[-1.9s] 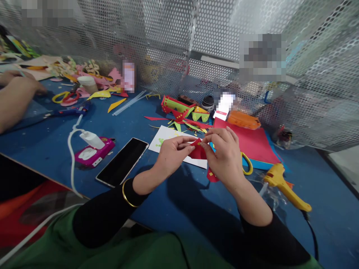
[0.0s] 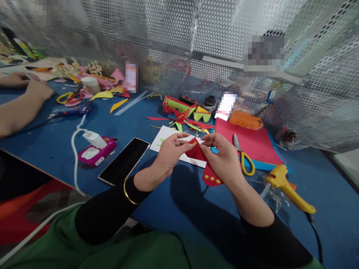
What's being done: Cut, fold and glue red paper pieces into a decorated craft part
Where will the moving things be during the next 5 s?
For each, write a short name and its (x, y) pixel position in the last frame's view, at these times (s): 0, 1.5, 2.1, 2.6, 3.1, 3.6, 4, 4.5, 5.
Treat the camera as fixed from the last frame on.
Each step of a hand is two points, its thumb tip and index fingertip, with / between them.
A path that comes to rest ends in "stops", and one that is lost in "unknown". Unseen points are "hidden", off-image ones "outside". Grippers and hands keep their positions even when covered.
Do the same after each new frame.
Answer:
red paper cutout with yellow diamonds: (199, 153) (202, 157) (207, 151) (207, 141) (206, 139) (207, 140) (203, 139) (207, 141) (207, 141)
yellow hot glue gun: (283, 183) (283, 183) (283, 183) (283, 183) (286, 180) (296, 184) (213, 166) stops
left hand: (195, 145)/(191, 136) (197, 141)/(192, 140) (201, 153)/(201, 156) (197, 144)/(196, 144) (195, 141)/(195, 142) (197, 144)/(197, 145) (197, 147)/(199, 148) stops
right hand: (202, 145)/(202, 141) (205, 144)/(204, 140) (213, 140)/(213, 137) (285, 179)/(285, 181) (280, 184)/(284, 190) (264, 174)/(256, 172) (204, 165)/(204, 165) (204, 168)/(211, 174) (205, 167)/(214, 176)

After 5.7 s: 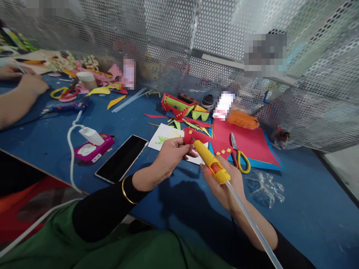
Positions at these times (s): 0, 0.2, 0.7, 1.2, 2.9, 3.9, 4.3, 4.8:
red paper cutout with yellow diamonds: (205, 139) (205, 139) (205, 139) (205, 139) (200, 139) (183, 114) (174, 109) (172, 106)
yellow hot glue gun: (212, 162) (212, 162) (212, 162) (212, 162) (229, 160) (274, 180) stops
left hand: (197, 145)/(197, 145) (196, 145)/(197, 145) (195, 145)/(197, 146) (195, 145)/(197, 146) (197, 146)/(198, 147) (174, 120)/(174, 120) (166, 116)/(167, 114) (163, 115)/(166, 115)
right hand: (203, 164)/(212, 173) (203, 164)/(212, 173) (202, 163)/(211, 172) (203, 164)/(213, 174) (214, 163)/(209, 161) unknown

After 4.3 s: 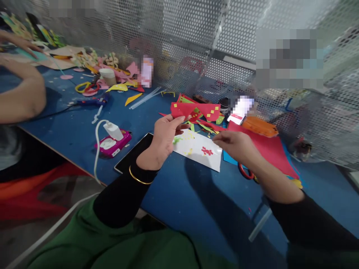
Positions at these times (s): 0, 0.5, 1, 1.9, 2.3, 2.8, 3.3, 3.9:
red paper cutout with yellow diamonds: (195, 110) (194, 107) (196, 109) (206, 119) (226, 148) (228, 149) (225, 149) (222, 148)
small yellow paper diamond: hidden hidden hidden (247, 122) (238, 151) (236, 152) (233, 154) (223, 156)
left hand: (186, 117)/(187, 115) (184, 115)/(187, 115) (187, 117)/(189, 117) (199, 125)/(200, 125) (220, 152)/(222, 153) (220, 152)/(212, 149) (222, 157)/(224, 158) (223, 155)/(222, 161)
right hand: (216, 142)/(213, 143) (194, 130)/(192, 133) (189, 129)/(191, 134) (249, 123)/(240, 124) (244, 150)/(239, 154) (238, 153)/(235, 157) (239, 153)/(234, 156) (226, 159)/(223, 160)

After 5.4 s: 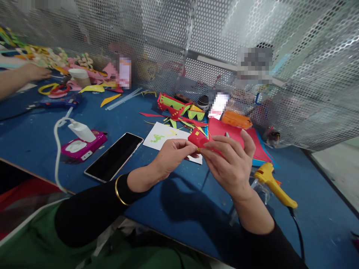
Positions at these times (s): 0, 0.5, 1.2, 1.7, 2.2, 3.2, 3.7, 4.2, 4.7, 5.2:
red paper cutout with yellow diamonds: (200, 139) (200, 141) (201, 149) (199, 149) (199, 151) (203, 159) stops
right hand: (206, 151)/(199, 153) (208, 148)/(205, 152) (207, 149)/(206, 152) (204, 149)/(203, 152) (203, 149)/(204, 151) (204, 149)/(204, 145) stops

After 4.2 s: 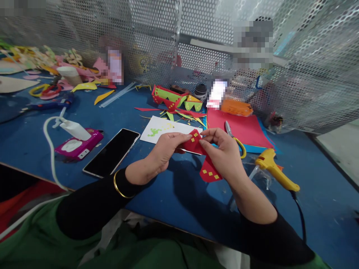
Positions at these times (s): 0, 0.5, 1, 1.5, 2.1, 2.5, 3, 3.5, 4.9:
red paper cutout with yellow diamonds: (200, 149) (200, 149) (200, 149) (207, 145) (199, 130) (199, 129) (191, 127) (201, 132) (202, 133)
yellow hot glue gun: (272, 164) (272, 164) (272, 164) (272, 164) (265, 163) (269, 160) (223, 149) (215, 160) (216, 158)
small yellow paper diamond: (193, 140) (193, 140) (194, 138) (195, 136) (182, 122) (182, 122) (185, 124) (189, 128) (190, 128)
left hand: (194, 136)/(193, 141) (196, 140)/(193, 143) (198, 140)/(195, 144) (199, 144)/(198, 148) (187, 130)/(189, 135) (187, 131)/(190, 135) (191, 134)/(192, 137) (193, 139)/(194, 140) (194, 140)/(196, 138)
right hand: (200, 140)/(201, 136) (201, 141)/(201, 136) (201, 139)/(202, 135) (213, 133)/(215, 127) (275, 175)/(269, 166) (273, 169)/(273, 164) (211, 152)/(207, 150) (203, 160)/(204, 162) (205, 160)/(209, 166)

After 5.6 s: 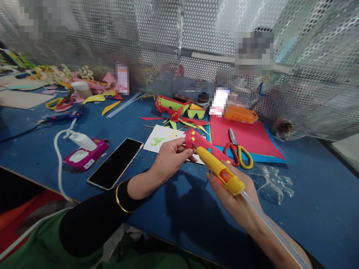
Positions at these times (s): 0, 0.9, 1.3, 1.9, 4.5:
red paper cutout with yellow diamonds: (206, 143) (206, 143) (206, 143) (206, 143) (176, 113)
yellow hot glue gun: (220, 170) (220, 170) (220, 170) (219, 170) (281, 174)
small yellow paper diamond: (194, 138) (193, 139) (193, 139) (193, 138) (157, 110)
left hand: (197, 150)/(200, 147) (198, 151)/(200, 147) (198, 152)/(200, 147) (197, 151)/(199, 147) (166, 119)/(165, 119)
right hand: (208, 172)/(211, 174) (208, 172)/(210, 173) (209, 172)/(211, 175) (208, 173)/(211, 177) (282, 181)/(287, 178)

